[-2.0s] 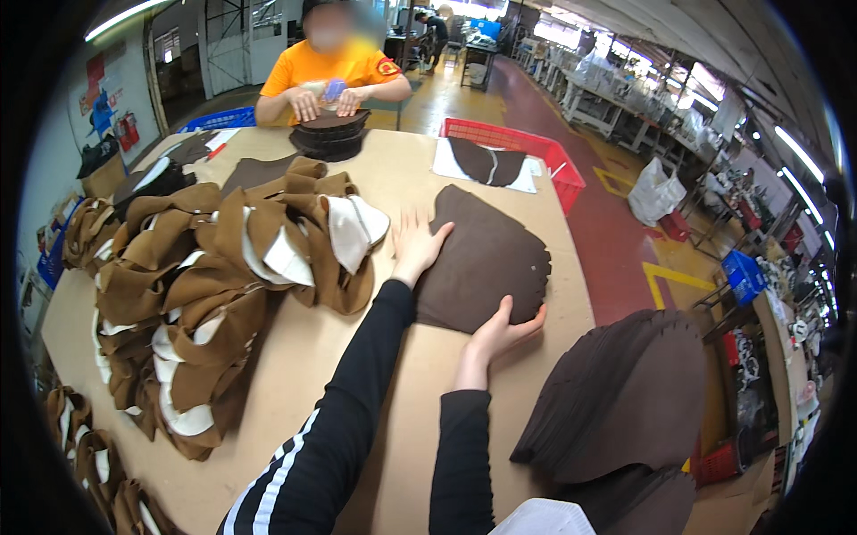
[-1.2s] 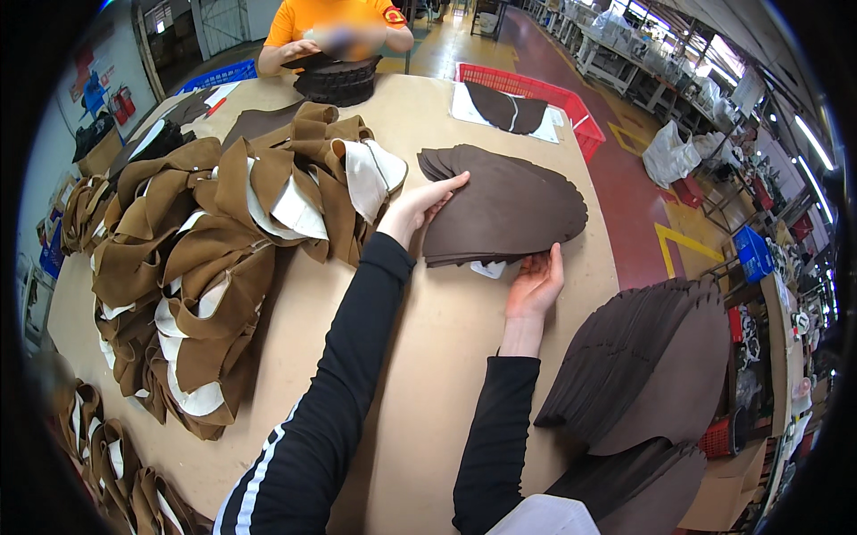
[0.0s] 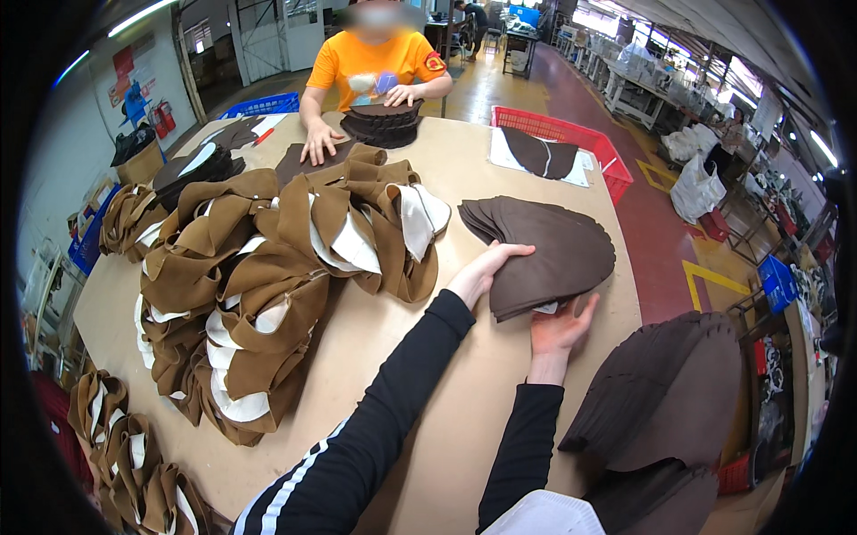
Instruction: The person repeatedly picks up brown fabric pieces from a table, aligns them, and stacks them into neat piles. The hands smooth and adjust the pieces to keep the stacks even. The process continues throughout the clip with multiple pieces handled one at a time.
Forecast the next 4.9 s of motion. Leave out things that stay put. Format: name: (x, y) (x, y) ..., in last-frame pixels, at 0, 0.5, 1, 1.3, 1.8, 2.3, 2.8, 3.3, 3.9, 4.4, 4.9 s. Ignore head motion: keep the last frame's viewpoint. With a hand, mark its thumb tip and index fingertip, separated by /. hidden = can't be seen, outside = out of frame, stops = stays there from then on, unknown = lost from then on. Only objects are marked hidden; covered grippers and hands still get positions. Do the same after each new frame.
stack of dark brown fabric pieces: (542, 254) (554, 285) (584, 260) (541, 247) (390, 449) (424, 438) (410, 435) (426, 441) (421, 423) (405, 433) (436, 444)
white paper label: (545, 309) (532, 347) (505, 392) (481, 427) (423, 499) (481, 472) (460, 479) (477, 490) (460, 495) (449, 495) (519, 515)
left hand: (534, 246)/(525, 247) (543, 281)/(529, 270) (565, 278)/(540, 224) (510, 342)/(419, 256) (375, 459)/(412, 454) (400, 446)/(426, 457) (390, 456)/(422, 451) (408, 451)/(434, 468) (396, 442)/(413, 455) (397, 440)/(431, 453) (427, 466)/(457, 473)
right hand: (591, 288)/(572, 273) (559, 308)/(544, 289) (578, 297)/(560, 278) (563, 317)/(538, 290) (435, 473)/(452, 419) (491, 481)/(499, 475) (483, 474)/(479, 464) (496, 472)/(485, 481) (469, 485)/(464, 486) (462, 496)/(459, 498) (526, 522)/(530, 516)

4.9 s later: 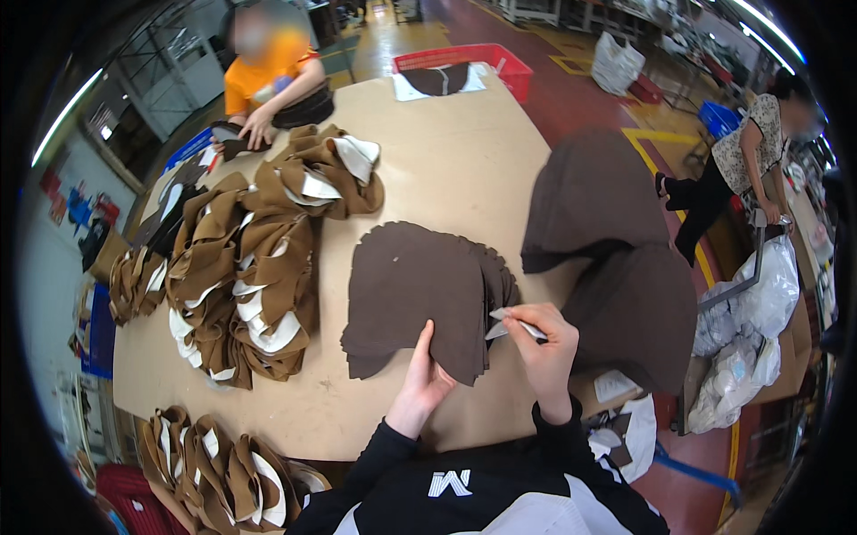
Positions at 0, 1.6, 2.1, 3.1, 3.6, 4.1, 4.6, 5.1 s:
stack of dark brown fabric pieces: (426, 297) (442, 305) (442, 305) (424, 301) (426, 304) (407, 320) stops
white paper label: (509, 325) (628, 401) hidden hidden hidden hidden hidden hidden
single dark brown fabric piece: hidden hidden hidden (422, 298) (429, 298) (431, 311) (417, 310) (421, 324)
left hand: (430, 324)/(458, 326) (338, 355)/(350, 337) (338, 356)/(349, 341) (357, 313)/(351, 301) (404, 338)/(381, 312) (406, 330)/(396, 303) (408, 322)/(403, 312) (409, 329)/(410, 326)
right hand: (508, 317)/(509, 312) (659, 395)/(631, 386) (641, 397)/(624, 372) (714, 409)/(731, 395) (479, 353)/(503, 310) (493, 375)/(501, 345) (415, 287)/(418, 282) (423, 295)/(426, 294)

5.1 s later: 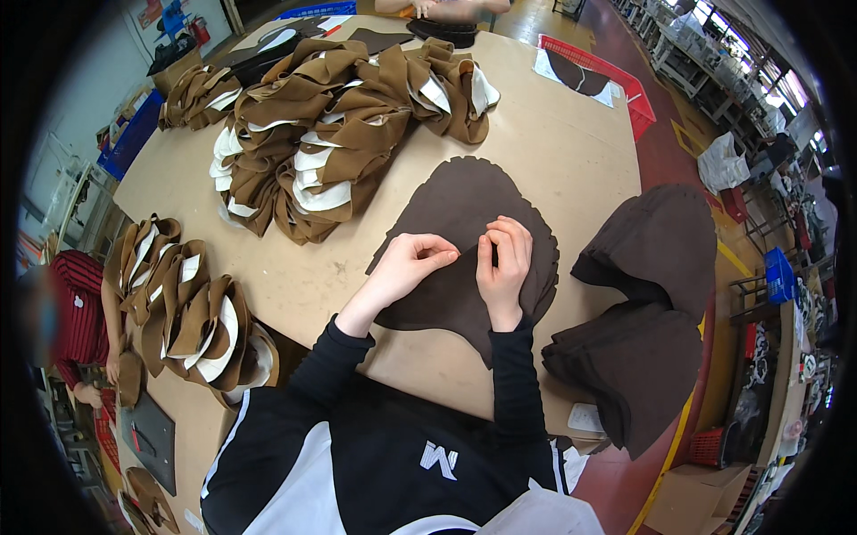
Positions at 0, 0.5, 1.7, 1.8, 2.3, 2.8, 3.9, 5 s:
single dark brown fabric piece: (462, 261) (457, 261) (455, 260) (453, 260) (470, 256) (455, 332) (476, 228) (468, 272)
left hand: (450, 259)/(450, 258) (401, 261)/(408, 266) (319, 418)/(305, 406) (330, 407)/(317, 403) (422, 309)/(422, 269) (418, 315)/(407, 285) (436, 202)/(423, 176) (407, 298)/(399, 257)
right hand: (482, 235)/(486, 235) (486, 237)/(488, 240) (486, 236)/(487, 234) (489, 234)/(489, 231) (509, 314)/(546, 295) (498, 353)/(515, 338) (527, 271)/(558, 268) (523, 288)/(555, 264)

